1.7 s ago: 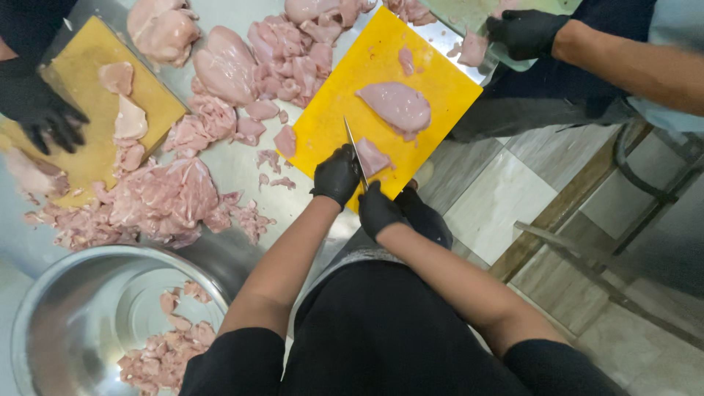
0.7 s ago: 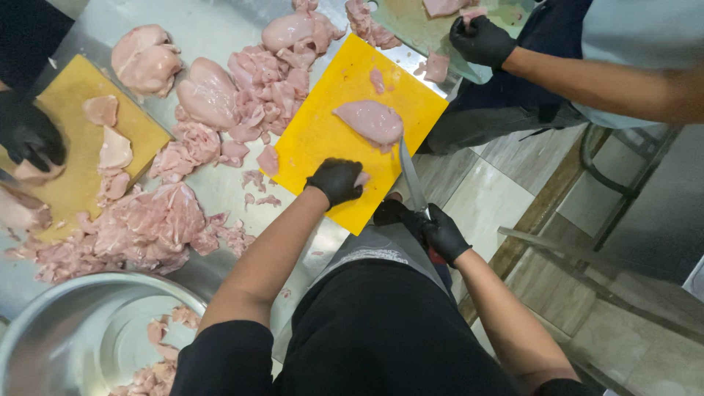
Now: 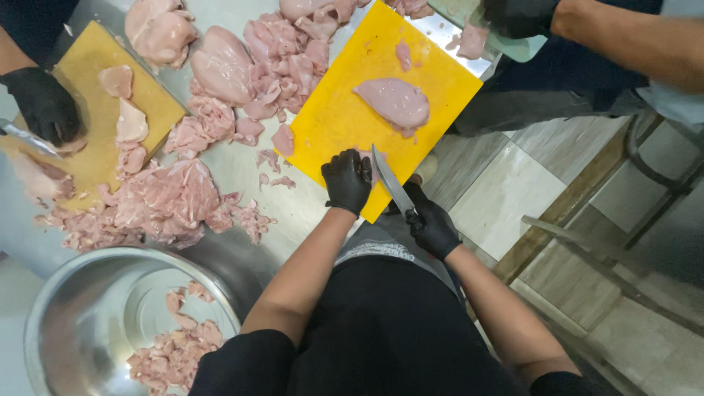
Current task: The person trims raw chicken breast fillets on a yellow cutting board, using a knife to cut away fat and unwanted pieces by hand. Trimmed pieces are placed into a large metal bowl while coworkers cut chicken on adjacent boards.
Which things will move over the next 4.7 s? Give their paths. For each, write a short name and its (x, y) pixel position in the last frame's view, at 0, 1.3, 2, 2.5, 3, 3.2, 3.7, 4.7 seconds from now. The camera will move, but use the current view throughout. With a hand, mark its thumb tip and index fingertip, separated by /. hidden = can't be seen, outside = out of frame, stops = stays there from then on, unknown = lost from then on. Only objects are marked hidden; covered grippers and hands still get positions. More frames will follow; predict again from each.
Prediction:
red-handled kitchen knife: (395, 187) (374, 192) (400, 225) (390, 216) (425, 209) (435, 199) (447, 211) (461, 216)
raw chicken breast fillet: (394, 102) (394, 102) (394, 102) (394, 102) (394, 102) (394, 102) (394, 102) (388, 120)
left hand: (364, 160)/(357, 159) (359, 164)/(352, 162) (363, 164)/(349, 147) (329, 175)/(330, 160) (347, 175)/(337, 153) (374, 174)/(372, 162) (290, 134)/(279, 133) (377, 147)/(367, 126)
right hand: (410, 209)/(408, 177) (382, 217)/(386, 216) (417, 238)/(422, 225) (411, 238)/(411, 222) (448, 233)/(456, 227) (454, 224)/(465, 216) (462, 236)/(466, 233) (473, 242)/(485, 232)

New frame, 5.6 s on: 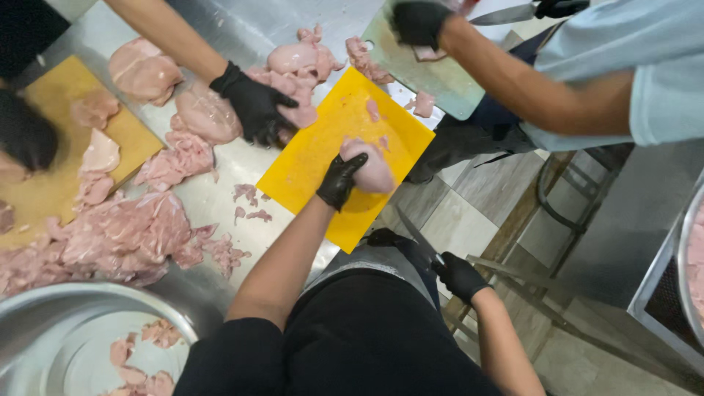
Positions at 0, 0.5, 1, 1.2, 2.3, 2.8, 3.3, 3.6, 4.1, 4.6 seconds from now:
red-handled kitchen knife: (421, 241) (414, 233) (373, 204) (324, 186) (336, 235) stops
raw chicken breast fillet: (368, 166) (363, 169) (349, 179) (319, 197) (301, 182) (332, 199) (326, 201) (329, 198) (324, 194) (320, 201)
left hand: (366, 161)/(367, 149) (339, 186)/(339, 184) (322, 189)/(318, 181) (297, 205)/(295, 196) (331, 190)/(321, 172) (329, 187)/(330, 174) (325, 190)/(320, 170) (327, 199)/(330, 183) (326, 192)/(325, 186) (305, 183)/(303, 172)
right hand: (433, 264)/(437, 266) (430, 253)/(435, 256) (387, 197)/(389, 184) (363, 179)/(360, 161) (335, 203)/(335, 194) (334, 199)/(337, 198) (316, 189)/(326, 196) (334, 200)/(326, 193) (323, 190)/(326, 192) (389, 63)/(386, 78)

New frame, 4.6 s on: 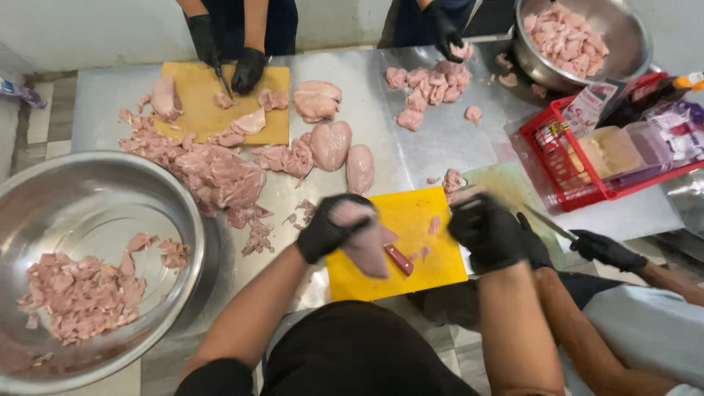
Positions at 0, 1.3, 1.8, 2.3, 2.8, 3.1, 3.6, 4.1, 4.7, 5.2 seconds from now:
red-handled kitchen knife: (385, 246) (385, 231) (427, 260) (416, 301) (411, 275) (395, 269) (386, 261) (398, 282) (394, 272) (387, 277)
raw chicken breast fillet: (364, 239) (370, 243) (367, 246) (383, 220) (390, 247) (390, 246) (390, 245) (392, 249) (396, 247) (390, 247)
left hand: (364, 221)/(368, 215) (365, 246)/(360, 239) (349, 248)/(349, 248) (374, 217)/(377, 211) (367, 257)/(363, 254) (355, 254)/(351, 246) (369, 255)/(369, 251) (365, 255)/(363, 251) (384, 269)/(383, 267) (364, 258)/(362, 254)
right hand: (470, 192)/(462, 199) (396, 267)/(401, 262) (426, 294)/(434, 294) (422, 328)/(427, 327) (417, 309)/(423, 302) (405, 301)/(411, 294) (392, 288)/(399, 278) (407, 310)/(414, 308) (397, 298)/(405, 298) (395, 303)/(404, 302)

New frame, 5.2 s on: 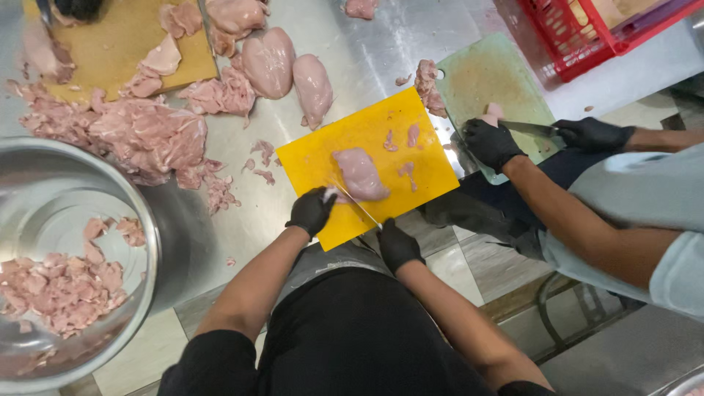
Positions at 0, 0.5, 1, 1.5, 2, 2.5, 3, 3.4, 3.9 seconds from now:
red-handled kitchen knife: (362, 209) (370, 217) (342, 204) (349, 206) (381, 233) (410, 233) (396, 220) (393, 218) (399, 206)
raw chicken breast fillet: (360, 175) (342, 168) (340, 169) (340, 169) (343, 173) (340, 194) (332, 203) (337, 209) (361, 201)
thin strip of chicken trimming: (334, 195) (312, 201) (309, 205) (282, 194) (276, 103) stops
left hand: (334, 193)/(332, 188) (310, 214)/(302, 209) (308, 216)/(302, 212) (277, 200)/(283, 207) (357, 162)/(350, 152) (336, 198)/(335, 183) (332, 220)/(319, 202) (337, 216)/(334, 198) (354, 195)/(350, 190)
right hand: (377, 232)/(387, 229) (390, 246)/(397, 237) (359, 224)/(370, 219) (367, 228)/(378, 224) (393, 257)/(400, 255) (413, 260)/(417, 265) (403, 249)/(408, 251) (399, 251)/(398, 251) (403, 242)/(403, 240)

